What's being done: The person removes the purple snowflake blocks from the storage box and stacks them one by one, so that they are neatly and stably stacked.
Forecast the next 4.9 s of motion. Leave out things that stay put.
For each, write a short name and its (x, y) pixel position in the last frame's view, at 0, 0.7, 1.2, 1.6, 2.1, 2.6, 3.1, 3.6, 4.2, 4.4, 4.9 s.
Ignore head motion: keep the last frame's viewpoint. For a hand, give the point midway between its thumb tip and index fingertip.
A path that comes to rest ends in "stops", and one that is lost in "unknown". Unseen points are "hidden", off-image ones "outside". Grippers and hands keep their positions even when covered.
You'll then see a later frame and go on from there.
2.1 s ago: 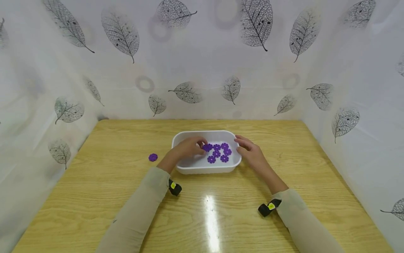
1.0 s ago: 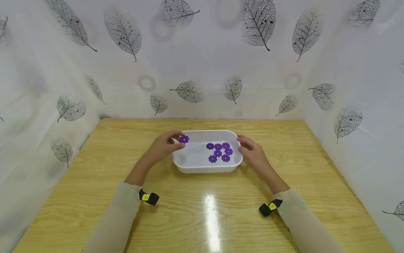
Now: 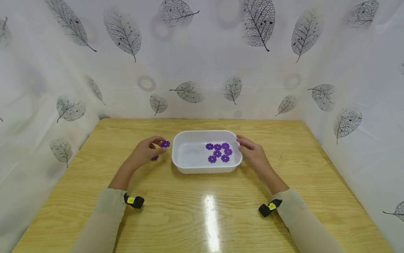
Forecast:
purple snowflake block: (165, 144) (152, 152) (152, 154) stops
left hand: (165, 145) (152, 153) (152, 155) (152, 156) (152, 157) (153, 156) (153, 156) (153, 156) (155, 148) (163, 144) (195, 141)

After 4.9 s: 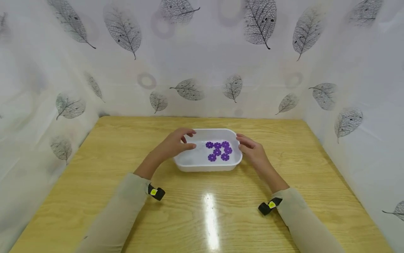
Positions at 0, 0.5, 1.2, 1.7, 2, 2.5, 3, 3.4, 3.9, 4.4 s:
purple snowflake block: (212, 157) (212, 157) (212, 157) (212, 157) (212, 157) (213, 157) (213, 156) (212, 156) (213, 154) (213, 146)
left hand: (195, 140) (210, 150) (212, 158) (212, 159) (212, 159) (213, 157) (213, 159) (213, 160) (214, 158) (214, 148)

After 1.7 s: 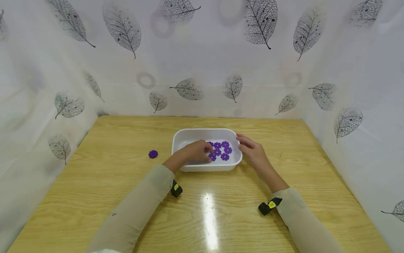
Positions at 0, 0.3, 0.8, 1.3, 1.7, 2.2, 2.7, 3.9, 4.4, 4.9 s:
purple snowflake block: (213, 157) (213, 157) (213, 157) (213, 156) (212, 156) (213, 154) (213, 146) (182, 140) (161, 143) (150, 149)
left hand: (212, 159) (212, 159) (213, 156) (213, 159) (213, 159) (214, 158) (214, 148) (182, 141) (162, 144) (151, 149)

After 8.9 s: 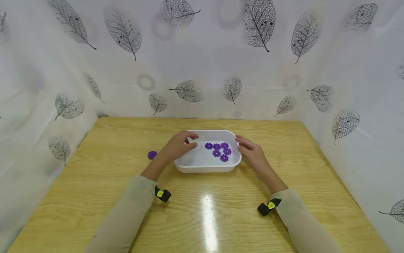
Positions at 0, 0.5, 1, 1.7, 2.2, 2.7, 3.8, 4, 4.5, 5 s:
purple snowflake block: (209, 146) (209, 146) (209, 146) (209, 153) (209, 153) (209, 153) (210, 141) (209, 138) (199, 138) (176, 140)
left hand: (197, 141) (207, 143) (208, 148) (209, 154) (209, 155) (210, 155) (212, 143) (210, 139) (201, 140) (177, 141)

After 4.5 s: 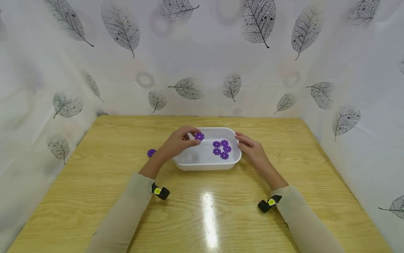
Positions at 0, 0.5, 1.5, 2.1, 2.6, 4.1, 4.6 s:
purple snowflake block: (199, 136) (176, 138) (150, 150) stops
left hand: (200, 138) (177, 140) (150, 150) stops

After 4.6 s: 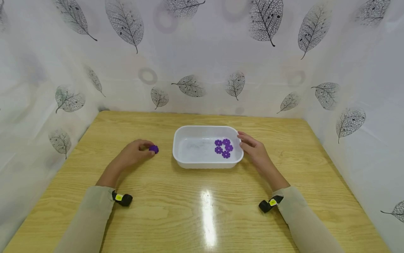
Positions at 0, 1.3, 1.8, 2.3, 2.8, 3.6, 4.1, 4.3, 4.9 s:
left hand: (153, 148) (159, 137) (185, 133) (207, 138) (218, 143) (219, 150) stops

